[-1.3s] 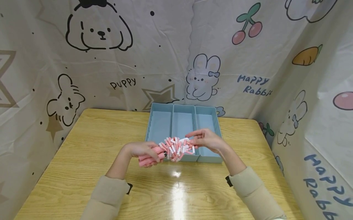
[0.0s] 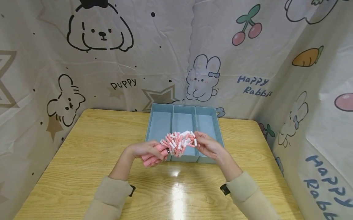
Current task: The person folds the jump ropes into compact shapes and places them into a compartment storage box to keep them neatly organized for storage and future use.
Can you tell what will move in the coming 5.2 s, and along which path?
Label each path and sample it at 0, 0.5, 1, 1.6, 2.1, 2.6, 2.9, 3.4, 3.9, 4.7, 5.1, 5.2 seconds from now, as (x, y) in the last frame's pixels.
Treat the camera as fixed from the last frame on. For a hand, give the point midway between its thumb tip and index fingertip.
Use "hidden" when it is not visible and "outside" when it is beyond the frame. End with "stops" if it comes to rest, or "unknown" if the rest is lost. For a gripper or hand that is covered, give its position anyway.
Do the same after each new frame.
pink and white beaded jump rope: (170, 147) (170, 144) (171, 146) (173, 146) (174, 146) (173, 144) (174, 145) (178, 140) (182, 134) (184, 128) stops
left hand: (163, 158) (164, 156) (164, 158) (167, 159) (169, 159) (168, 156) (170, 156) (177, 152) (183, 145) (187, 137) stops
right hand: (193, 135) (193, 131) (191, 134) (193, 131) (193, 130) (192, 128) (192, 128) (201, 119) (212, 121) (218, 129) (218, 132) (219, 133)

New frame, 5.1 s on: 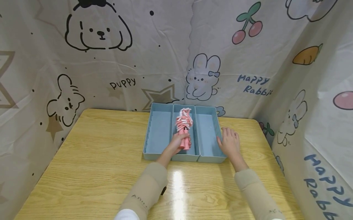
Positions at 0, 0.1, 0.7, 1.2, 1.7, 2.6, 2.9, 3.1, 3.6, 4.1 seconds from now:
pink and white beaded jump rope: (184, 127) (185, 127) (186, 128) (187, 131) (186, 133) (186, 134) (186, 134) (186, 134) (187, 134) hidden

